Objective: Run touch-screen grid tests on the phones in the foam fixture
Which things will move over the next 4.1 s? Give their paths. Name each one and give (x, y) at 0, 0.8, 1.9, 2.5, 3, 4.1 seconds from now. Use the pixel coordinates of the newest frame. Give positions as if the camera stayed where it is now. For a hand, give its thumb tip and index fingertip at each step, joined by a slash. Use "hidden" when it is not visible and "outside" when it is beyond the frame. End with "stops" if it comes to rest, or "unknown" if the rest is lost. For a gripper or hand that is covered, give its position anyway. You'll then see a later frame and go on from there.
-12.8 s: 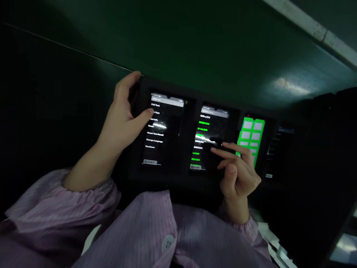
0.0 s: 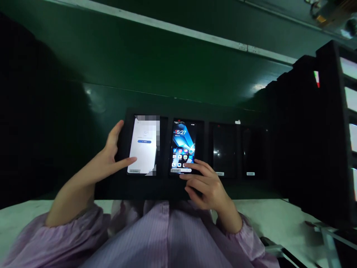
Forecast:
left hand: (136, 154)/(117, 120) (141, 143)/(118, 119) (131, 152)/(116, 120) (141, 169)/(123, 129) (143, 165)/(121, 128) (144, 166)/(123, 128)
right hand: (186, 183)/(183, 189) (232, 152)/(236, 162) (183, 174)/(178, 174) (190, 173)/(187, 182) (183, 181)/(181, 189) (185, 179)/(183, 188)

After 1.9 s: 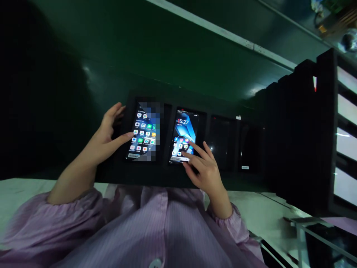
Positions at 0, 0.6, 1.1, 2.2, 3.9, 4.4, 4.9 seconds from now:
left hand: (134, 135)/(117, 102) (142, 154)/(124, 112) (146, 149)/(122, 111) (146, 151)/(124, 112) unknown
right hand: (185, 161)/(179, 162) (191, 161)/(188, 169) (184, 168)/(181, 176) (186, 166)/(183, 175) (188, 153)/(186, 158) (186, 155)/(185, 158) (178, 156)/(177, 159)

